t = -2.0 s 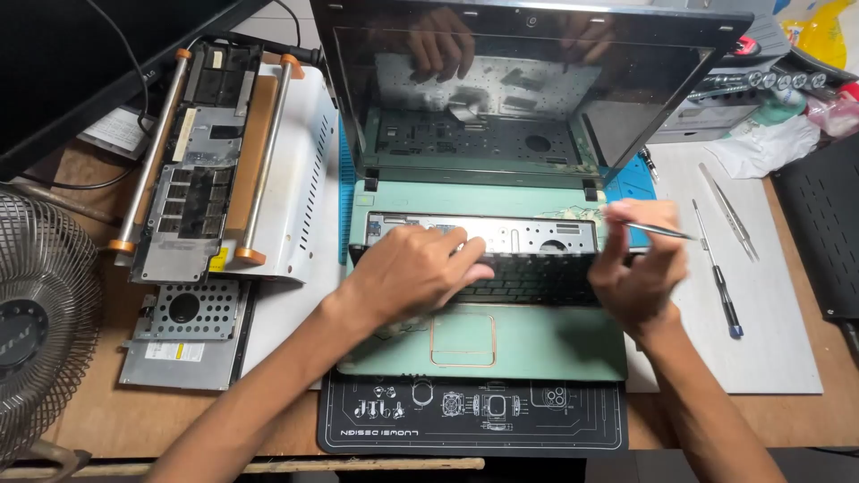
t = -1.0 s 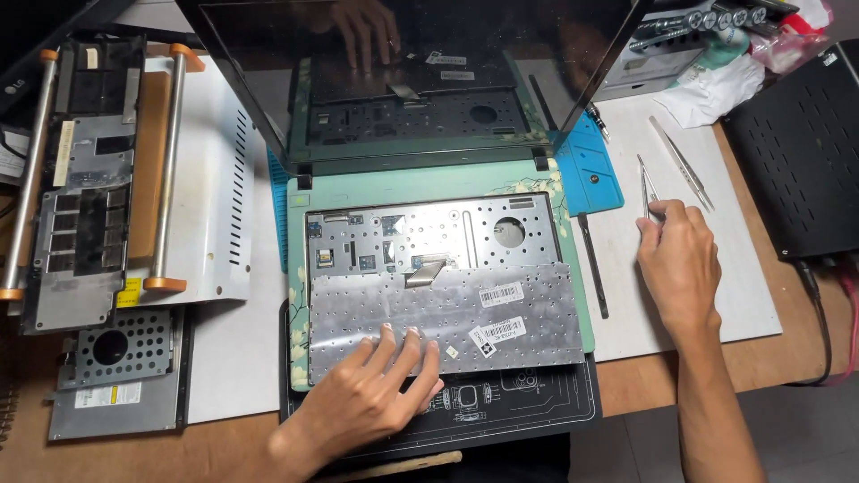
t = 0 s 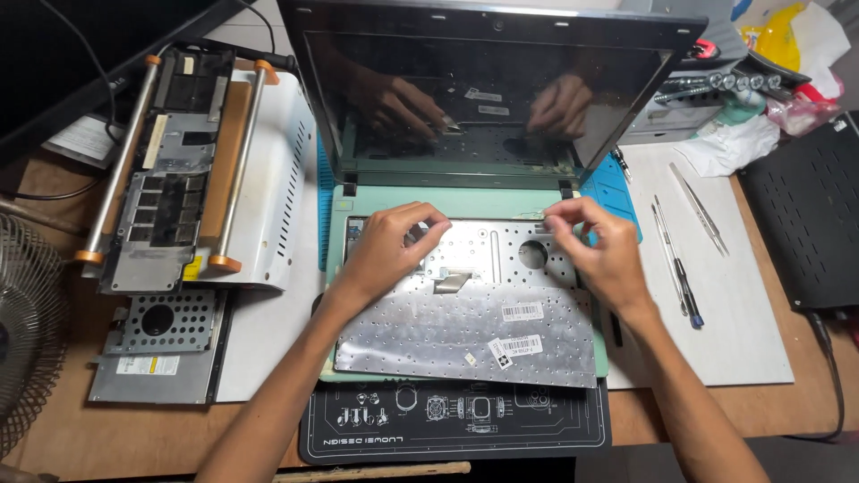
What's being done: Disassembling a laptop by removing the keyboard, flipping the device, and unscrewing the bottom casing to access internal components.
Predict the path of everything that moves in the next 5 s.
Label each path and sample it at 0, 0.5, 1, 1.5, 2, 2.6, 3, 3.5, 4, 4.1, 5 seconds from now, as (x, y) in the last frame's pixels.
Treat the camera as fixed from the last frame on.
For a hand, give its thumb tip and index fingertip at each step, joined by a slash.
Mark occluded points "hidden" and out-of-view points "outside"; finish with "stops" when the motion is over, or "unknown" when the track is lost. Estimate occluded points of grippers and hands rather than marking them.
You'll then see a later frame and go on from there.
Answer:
left hand: (447, 225)/(452, 232) (440, 233)/(443, 225) (442, 239)/(445, 238) (446, 252)/(450, 249) (440, 249)/(446, 245) (427, 230)/(431, 227) (431, 233)/(439, 226) (428, 226)/(436, 211) (426, 229)/(436, 217) (423, 225)/(433, 213) (416, 218)/(426, 214)
right hand: (547, 223)/(545, 216) (446, 237)/(439, 232) (514, 257)/(504, 253) (498, 288)/(494, 279) (473, 261)/(475, 254) (439, 230)/(437, 224) (448, 222)/(439, 217) (451, 223)/(441, 217) (450, 216)/(434, 219) (453, 212)/(437, 209) (442, 261)/(444, 257)

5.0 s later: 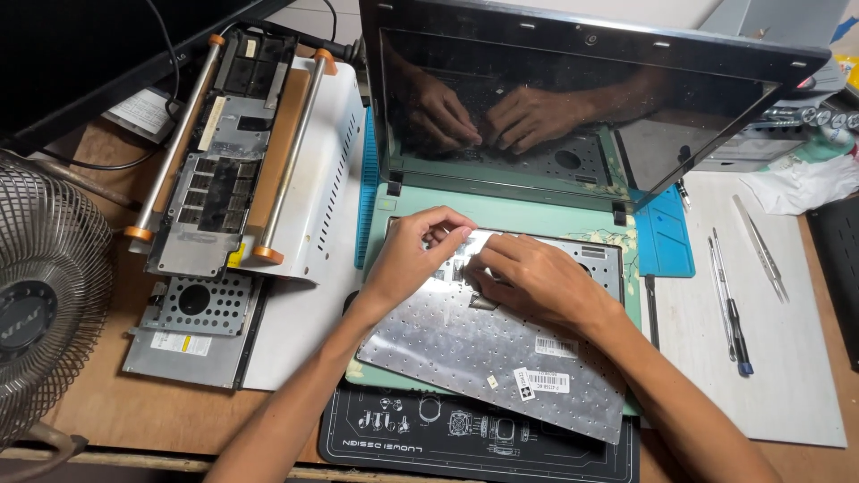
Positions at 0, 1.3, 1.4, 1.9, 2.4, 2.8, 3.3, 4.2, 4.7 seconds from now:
left hand: (465, 232)/(475, 229) (484, 252)/(489, 250) (483, 253)/(489, 251) (478, 258)/(486, 253) (477, 259)/(486, 249) (477, 260)/(487, 249) (477, 259)/(485, 250) (471, 255)/(479, 249) (447, 222)/(455, 216)
right hand: (483, 277)/(486, 273) (484, 255)/(486, 247) (487, 256)/(491, 247) (487, 254)/(486, 254) (487, 253)/(484, 251) (487, 254)/(483, 251) (486, 255)/(482, 253) (488, 252)/(487, 251) (541, 247)/(539, 246)

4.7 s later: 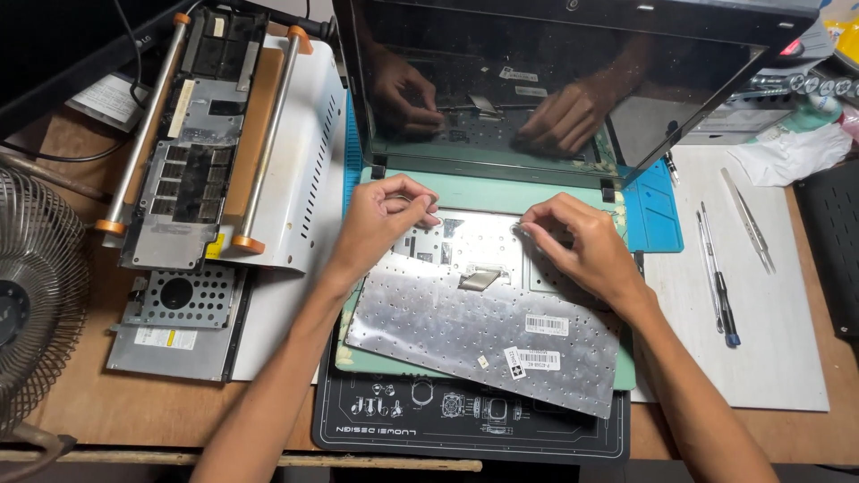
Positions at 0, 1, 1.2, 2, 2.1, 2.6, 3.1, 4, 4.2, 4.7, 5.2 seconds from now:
right hand: (527, 227)/(526, 225) (536, 243)/(528, 241) (531, 237)/(526, 235) (519, 232)/(516, 228) (522, 232)/(518, 228) (537, 225)/(528, 222) (538, 245)/(525, 239) (581, 206)/(510, 226) (580, 234)/(526, 237) (530, 274)/(514, 240) (535, 261)/(519, 248)

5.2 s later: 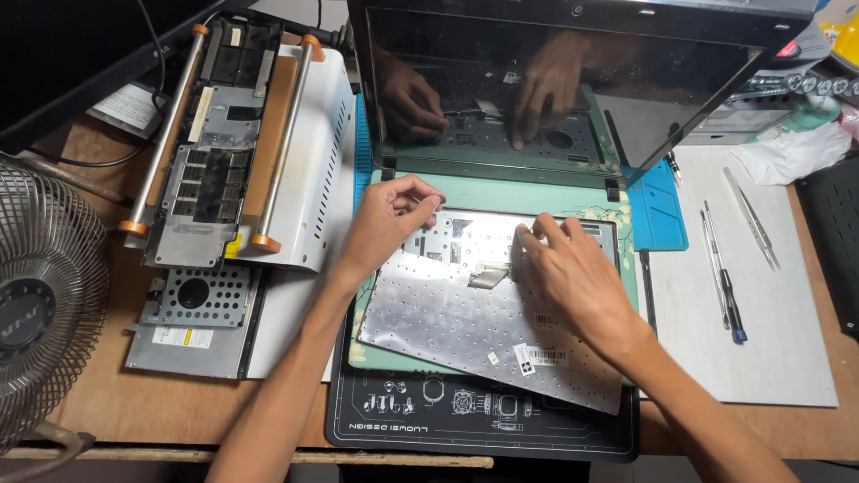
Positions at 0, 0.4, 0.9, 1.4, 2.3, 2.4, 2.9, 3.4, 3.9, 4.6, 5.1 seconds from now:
left hand: (439, 202)/(445, 197) (436, 202)/(442, 196) (439, 208)/(442, 205) (439, 223)/(442, 221) (431, 228)/(443, 230) (430, 228)/(442, 231) (437, 245)/(446, 230) (432, 227)/(439, 225) (431, 226)/(444, 220) (444, 223)/(446, 224) (440, 248)/(447, 249)
right hand: (544, 257)/(528, 246) (562, 241)/(538, 230) (554, 235)/(538, 225) stops

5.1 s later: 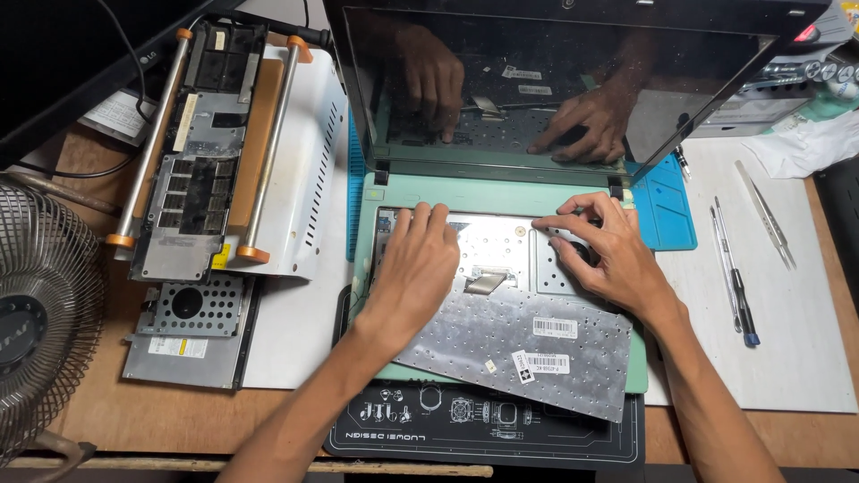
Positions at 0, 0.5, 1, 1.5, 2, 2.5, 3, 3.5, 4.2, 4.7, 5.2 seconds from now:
black laptop keyboard with silver back: (491, 338) (491, 338) (491, 338) (491, 338) (493, 338) (496, 329) (503, 292) (501, 247) (502, 249) (498, 257) (500, 258)
left hand: (435, 252)/(443, 253) (438, 267)/(444, 246) (419, 249)/(439, 233) (411, 259)/(420, 256) (434, 409)/(446, 283) (438, 386)/(451, 299) (433, 292)/(419, 276) (422, 213)/(427, 198) (419, 208)/(426, 199) (433, 221)/(424, 204) (436, 222)/(421, 205)
right hand: (552, 242)/(540, 226) (551, 243)/(540, 226) (552, 243)/(540, 227) (551, 243)/(538, 226) (553, 239)/(545, 207) (570, 414)/(559, 324) (627, 315)/(623, 294) (588, 230)/(605, 200) (605, 215)/(617, 197) (569, 246)/(590, 208) (573, 244)/(586, 211)

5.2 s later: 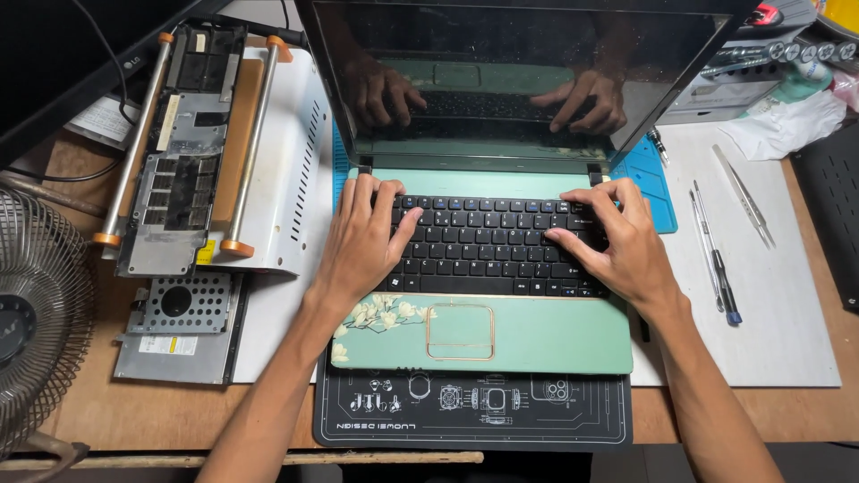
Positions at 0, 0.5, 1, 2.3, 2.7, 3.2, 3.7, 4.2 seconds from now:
left hand: (418, 212)/(403, 197) (422, 221)/(401, 202) (423, 222)/(400, 206) (346, 230)/(370, 225) (355, 233)/(374, 228) (376, 241)/(392, 216) (454, 266)/(461, 218) (451, 258)/(453, 207)
right hand: (554, 230)/(564, 197) (552, 234)/(561, 200) (556, 230)/(566, 204) (560, 222)/(563, 208) (564, 238)/(567, 219) (570, 277)/(584, 231) (514, 285)/(522, 211) (479, 278)/(460, 217)

